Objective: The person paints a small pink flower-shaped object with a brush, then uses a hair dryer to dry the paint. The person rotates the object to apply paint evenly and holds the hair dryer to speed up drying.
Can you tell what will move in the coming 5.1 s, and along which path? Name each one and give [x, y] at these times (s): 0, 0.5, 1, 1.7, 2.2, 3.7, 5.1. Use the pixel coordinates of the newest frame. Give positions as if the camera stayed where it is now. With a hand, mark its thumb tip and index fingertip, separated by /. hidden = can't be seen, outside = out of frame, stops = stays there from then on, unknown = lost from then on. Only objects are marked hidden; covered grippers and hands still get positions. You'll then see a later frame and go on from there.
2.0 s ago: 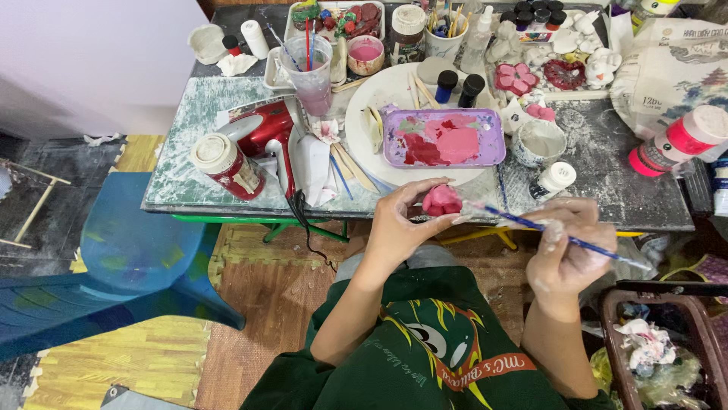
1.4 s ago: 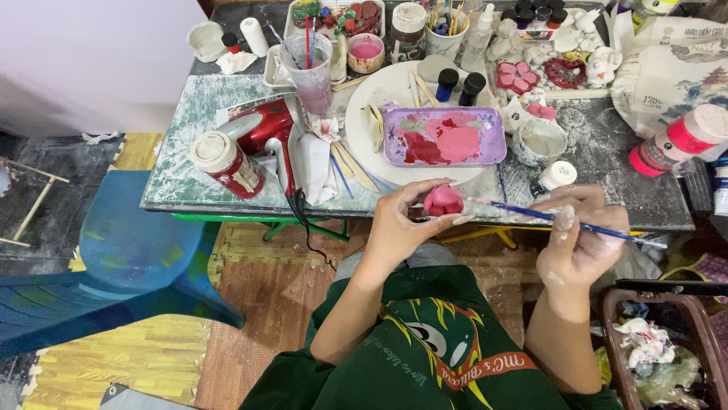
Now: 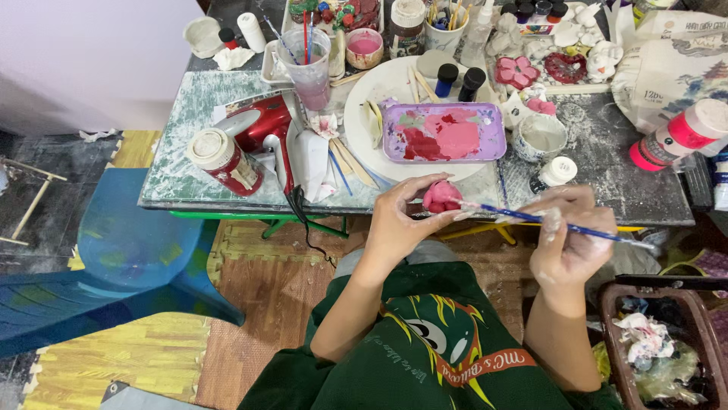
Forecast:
blue paintbrush: [553, 223] [557, 221] [558, 215] [568, 217] [561, 222] [567, 225] [568, 220]
left hand: [455, 216]/[444, 177] [455, 218]/[444, 178] [455, 219]/[445, 178] [455, 215]/[444, 175] [448, 215]/[444, 172] [446, 217]/[430, 167] [449, 212]/[432, 160]
right hand: [556, 206]/[573, 211] [562, 206]/[579, 211] [575, 201]/[579, 212] [578, 201]/[584, 216] [566, 204]/[578, 218] [581, 209]/[592, 220] [565, 215]/[584, 217]

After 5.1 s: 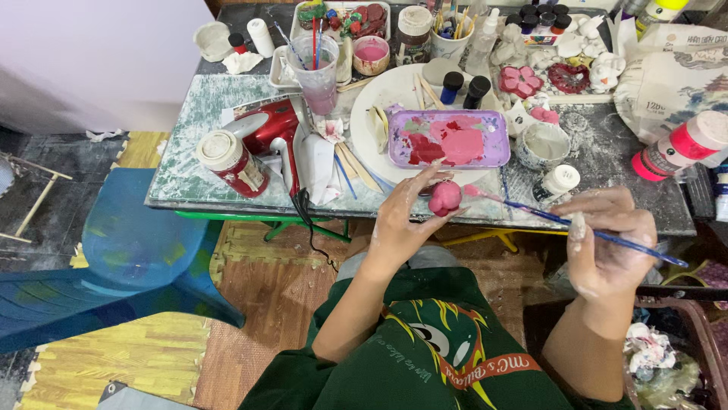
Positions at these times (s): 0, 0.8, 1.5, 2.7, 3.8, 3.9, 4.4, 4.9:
blue paintbrush: [571, 224] [554, 228] [555, 235] [560, 221] [547, 240] [536, 240] [556, 240] [558, 230]
right hand: [568, 220]/[587, 222] [557, 219]/[582, 222] [554, 230]/[580, 234] [572, 217]/[591, 227] [555, 235]/[545, 235] [541, 237]/[536, 238] [559, 234]/[581, 238] [567, 228]/[594, 231]

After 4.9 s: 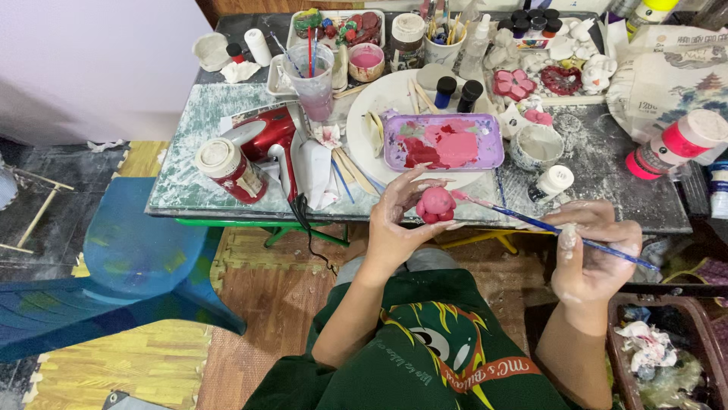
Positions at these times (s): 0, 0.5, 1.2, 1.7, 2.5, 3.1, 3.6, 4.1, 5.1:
blue paintbrush: [553, 230] [544, 234] [557, 249] [534, 254] [553, 232] [562, 225] [545, 231] [553, 234] [555, 236]
right hand: [562, 228]/[588, 230] [559, 231]/[575, 238] [569, 241]/[584, 243] [537, 247]/[561, 248] [556, 226]/[575, 232] [568, 221]/[592, 226] [560, 224]/[578, 230] [569, 231]/[585, 237] [584, 239]/[594, 242]

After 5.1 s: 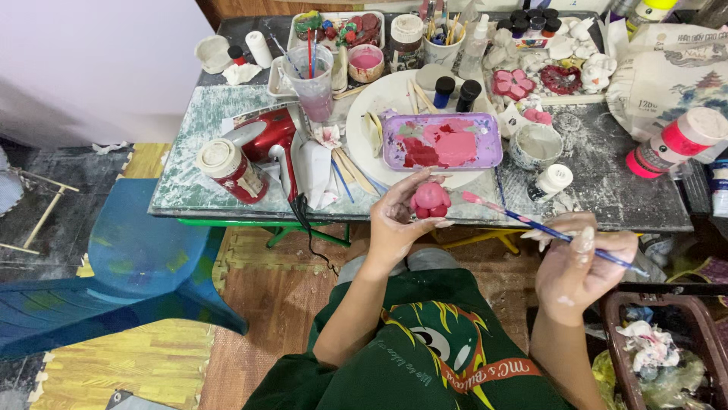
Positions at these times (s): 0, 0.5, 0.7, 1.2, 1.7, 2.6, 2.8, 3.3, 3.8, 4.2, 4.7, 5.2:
blue paintbrush: [554, 233] [548, 224] [550, 224] [538, 212] [549, 216] [531, 215] [537, 214] [529, 217] [545, 218] [548, 215] [537, 215] [549, 220]
left hand: [444, 222]/[428, 172] [446, 221]/[432, 176] [445, 222]/[432, 176] [439, 220]/[428, 171] [442, 219]/[414, 159] [442, 219]/[416, 162] [441, 218]/[416, 163] [440, 218]/[418, 163] [443, 218]/[416, 164] [439, 214]/[415, 169] [433, 216]/[413, 166] [436, 216]/[405, 160]
right hand: [582, 237]/[593, 240] [553, 216]/[576, 218] [563, 215]/[586, 219] [547, 202]/[567, 210] [581, 208]/[584, 219] [553, 202]/[562, 216] [564, 204]/[574, 216] [548, 209]/[559, 218] [565, 207]/[579, 219] [569, 199]/[583, 213] [552, 197]/[569, 212] [557, 198]/[578, 207]

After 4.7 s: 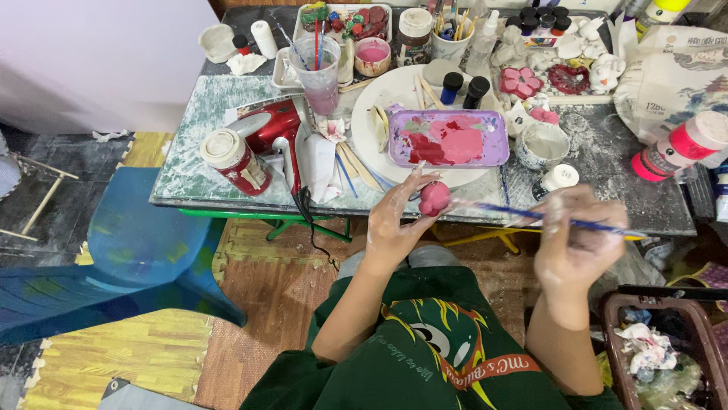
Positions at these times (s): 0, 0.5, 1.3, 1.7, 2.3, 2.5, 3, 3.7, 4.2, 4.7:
blue paintbrush: [544, 218] [555, 223] [561, 229] [553, 238] [548, 236] [547, 231] [537, 230] [550, 221] [567, 231] [550, 212]
left hand: [437, 216]/[420, 166] [440, 216]/[411, 158] [452, 218]/[408, 158] [452, 220]/[410, 157] [451, 217]/[409, 155] [450, 217]/[411, 153] [447, 219]/[409, 161] [450, 219]/[402, 160] [455, 218]/[402, 157] [451, 226]/[402, 162]
right hand: [559, 200]/[576, 216] [564, 202]/[586, 211] [564, 216]/[589, 222] [554, 229]/[580, 233] [549, 224]/[572, 228] [542, 218]/[554, 227] [544, 212]/[565, 223] [556, 201]/[575, 214] [569, 212]/[596, 219] [564, 195]/[583, 209]

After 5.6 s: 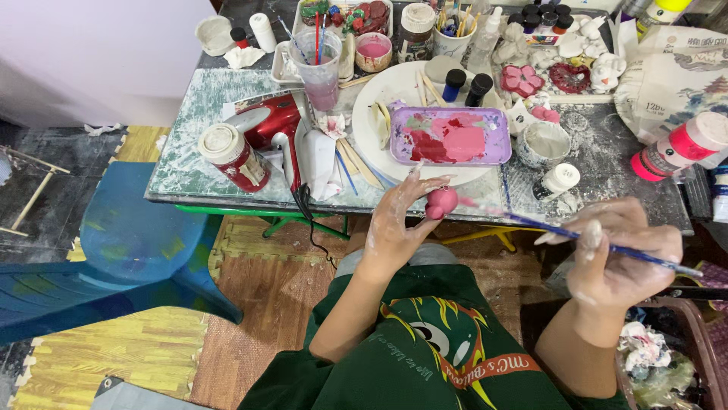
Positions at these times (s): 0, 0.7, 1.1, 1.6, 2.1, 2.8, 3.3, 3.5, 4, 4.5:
blue paintbrush: [578, 237] [548, 257] [543, 255] [542, 239] [533, 240] [548, 221] [556, 242] [531, 248] [557, 239] [555, 242]
left hand: [442, 217]/[417, 167] [443, 214]/[423, 160] [443, 214]/[419, 162] [438, 215]/[425, 171] [440, 213]/[416, 159] [453, 231]/[417, 156] [448, 227]/[416, 154] [452, 226]/[417, 155] [450, 225]/[412, 154] [449, 222]/[409, 153]
right hand: [588, 221]/[611, 234] [536, 238]/[554, 242] [528, 236]/[539, 240] [532, 222]/[546, 231] [531, 222]/[540, 232] [576, 204]/[587, 221] [587, 231]/[601, 243] [554, 243]/[579, 246] [570, 230]/[588, 236] [569, 235]/[594, 236]

